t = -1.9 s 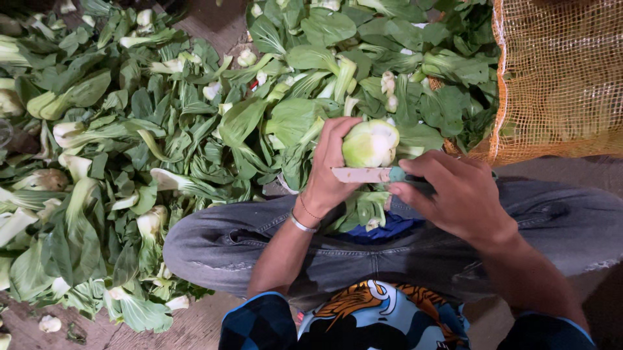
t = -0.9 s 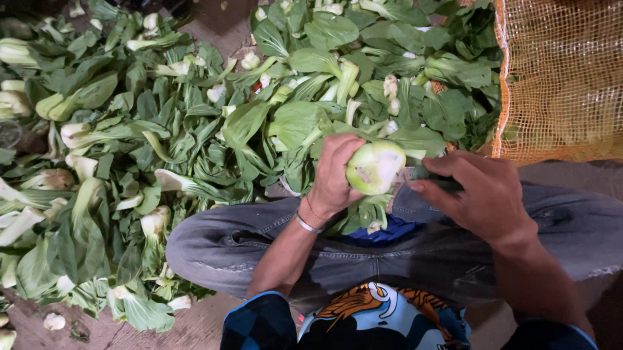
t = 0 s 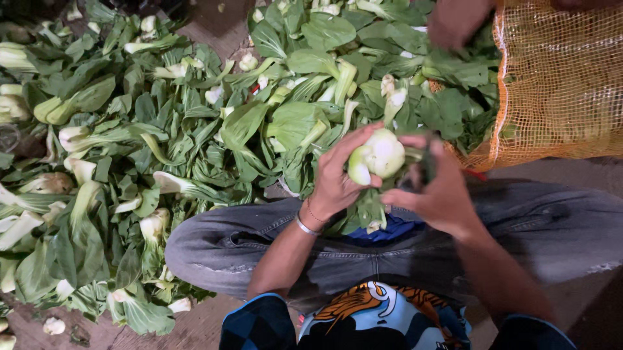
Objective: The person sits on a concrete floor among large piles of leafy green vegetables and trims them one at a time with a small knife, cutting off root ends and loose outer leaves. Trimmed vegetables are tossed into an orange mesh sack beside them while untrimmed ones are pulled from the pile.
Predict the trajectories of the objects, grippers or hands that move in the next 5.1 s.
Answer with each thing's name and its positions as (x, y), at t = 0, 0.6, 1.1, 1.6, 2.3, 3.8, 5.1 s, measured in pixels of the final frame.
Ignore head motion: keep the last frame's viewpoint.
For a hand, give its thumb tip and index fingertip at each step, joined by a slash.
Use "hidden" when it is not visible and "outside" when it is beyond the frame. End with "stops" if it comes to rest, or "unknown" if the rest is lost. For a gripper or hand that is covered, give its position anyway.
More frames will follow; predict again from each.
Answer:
small knife with green handle: (428, 160) (482, 97) (387, 122) (338, 103) (351, 11) hidden outside
bok choy head: (378, 157) (415, 135) (364, 138) (319, 132) hidden hidden hidden
left hand: (387, 178)/(373, 127) (389, 148)/(364, 108) (363, 139)/(348, 124) (254, 107)/(250, 103) (292, 111)/(282, 106) (260, 211)/(229, 207) (312, 332)/outside
right hand: (387, 197)/(404, 146) (448, 106)/(446, 96) (372, 142)/(367, 138) (329, 119)/(326, 124) (335, 14)/(337, 17) unknown

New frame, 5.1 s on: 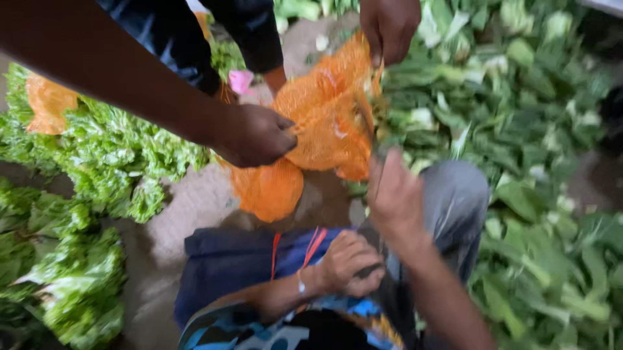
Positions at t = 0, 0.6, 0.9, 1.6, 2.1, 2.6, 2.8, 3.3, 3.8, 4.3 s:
small knife with green handle: (375, 146) (365, 177) (348, 128) (388, 147) (392, 205) (414, 136) (370, 85) (374, 155) (375, 171) (384, 157)
empty orange mesh sack: (311, 126) (311, 126) (311, 126) (307, 138) (263, 132) (216, 145) (220, 150) (220, 139) (230, 135) (230, 132)
left hand: (382, 265)/(380, 256) (366, 228)/(361, 218) (294, 132)/(281, 102) (290, 137)/(278, 135) (275, 162)/(245, 133) (325, 53)/(304, 50) (325, 94)/(318, 96) (300, 132)/(293, 122) (280, 152)/(276, 144) (258, 171)/(262, 169)
right hand: (370, 162)/(379, 157) (358, 188)/(366, 180) (343, 148)/(349, 142) (377, 171)/(385, 171) (386, 222)/(394, 223) (403, 154)/(414, 153) (370, 122)/(384, 118) (370, 178)/(379, 178) (371, 199)/(378, 190) (372, 196)/(373, 187)

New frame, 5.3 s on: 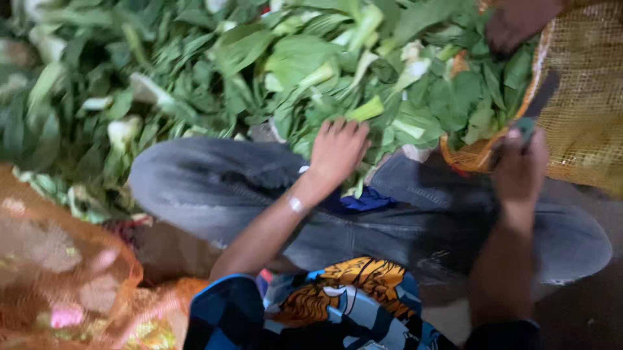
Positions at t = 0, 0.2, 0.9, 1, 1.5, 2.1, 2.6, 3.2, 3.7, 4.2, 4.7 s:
small knife with green handle: (531, 117) (529, 129) (585, 176) (584, 174) (575, 174) (521, 100) (453, 103) (416, 147) (385, 150) (394, 149) (459, 120)
bok choy head: hidden hidden (491, 124) (491, 124) (496, 122) (450, 100) (393, 76) (373, 96) (368, 112) (361, 129) (363, 127)
left hand: (367, 146)/(364, 127) (401, 110)/(402, 91) (464, 144)/(480, 125) (459, 134)/(475, 121) (479, 153)/(480, 144) (436, 132)/(429, 73) (378, 69)/(384, 37) (384, 136)/(387, 63) (385, 147)/(386, 87) (371, 168)/(381, 102) (369, 171)/(382, 96)
right hand: (513, 130)/(507, 134) (514, 141)/(507, 142) (562, 171)/(546, 173) (557, 170)/(543, 172) (556, 167)/(545, 167) (464, 121)/(498, 93) (421, 147)/(442, 92) (409, 159)/(435, 141) (378, 169)/(417, 140) (381, 169)/(425, 147) (461, 120)/(447, 115)

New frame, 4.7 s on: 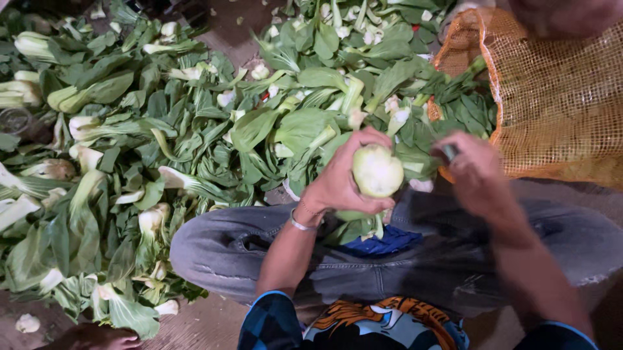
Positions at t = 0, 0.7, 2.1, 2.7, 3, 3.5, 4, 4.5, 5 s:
small knife with green handle: (448, 153) (425, 155) (504, 171) (450, 159) (434, 155) (459, 126) (460, 167) (413, 217) (395, 174)
bok choy head: (377, 172) (383, 157) (465, 157) hidden hidden hidden hidden hidden hidden
bok choy head: hidden hidden hidden hidden hidden (473, 122) (427, 129) (340, 116) (372, 146)
left hand: (389, 207)/(384, 146) (386, 178)/(382, 134) (357, 156)/(359, 148) (367, 165)/(363, 156) (371, 165)/(365, 154) (383, 168)/(372, 153) (367, 131)/(408, 146) (364, 134)/(332, 95) (386, 170)/(365, 121)
right hand: (450, 152)/(436, 151) (394, 180)/(411, 140) (478, 172)/(467, 167) unknown

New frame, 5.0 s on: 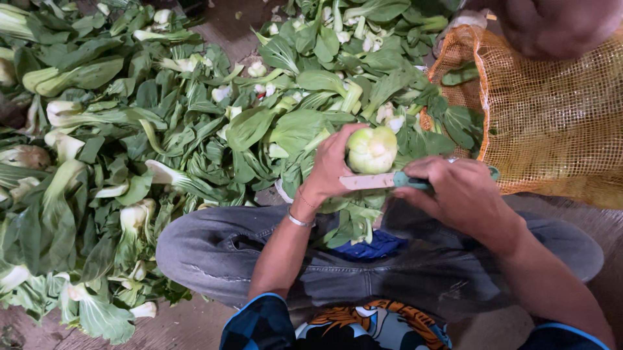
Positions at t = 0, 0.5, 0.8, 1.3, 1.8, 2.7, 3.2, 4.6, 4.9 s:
small knife with green handle: (395, 180) (401, 176) (421, 157) (431, 172) (440, 157) (388, 200) (407, 180) (459, 227) (497, 231)
bok choy head: (371, 151) (373, 163) (373, 183) (383, 163) (357, 141) (364, 189) (371, 206) (438, 220) (472, 239)
left hand: (384, 175)/(366, 126) (379, 189)/(370, 143) (377, 205)/(377, 158) (388, 205)/(370, 137) (381, 166)/(356, 132) (360, 223)/(374, 182) (364, 238)/(382, 198) (411, 221)/(415, 192) (399, 197)/(391, 172)
right hand: (398, 198)/(419, 170) (404, 195)/(424, 168) (427, 177)/(439, 158) (403, 181)/(419, 150) (408, 161)/(416, 151) (386, 213)/(406, 190) (406, 197)/(426, 180) (445, 217)/(430, 215) (486, 239)/(468, 240)

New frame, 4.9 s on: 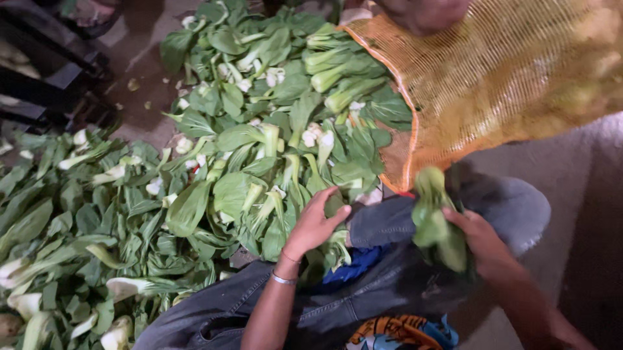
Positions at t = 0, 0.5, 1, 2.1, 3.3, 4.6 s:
small knife with green handle: (456, 199) (531, 62) (338, 115) (340, 207) (336, 208) (400, 189)
bok choy head: (352, 93) (352, 93) (352, 93) (332, 177) (331, 195) (370, 197)
left hand: (348, 210)/(335, 187) (341, 211)/(328, 190) (338, 214)/(326, 192) (333, 217)/(302, 174) (333, 228)/(301, 191) (315, 203)/(309, 195)
right hand: (449, 211)/(436, 217) (553, 12)/(549, 7) (348, 120)/(335, 102) (343, 219)/(343, 184) (333, 228)/(330, 185) (375, 206)/(383, 174)

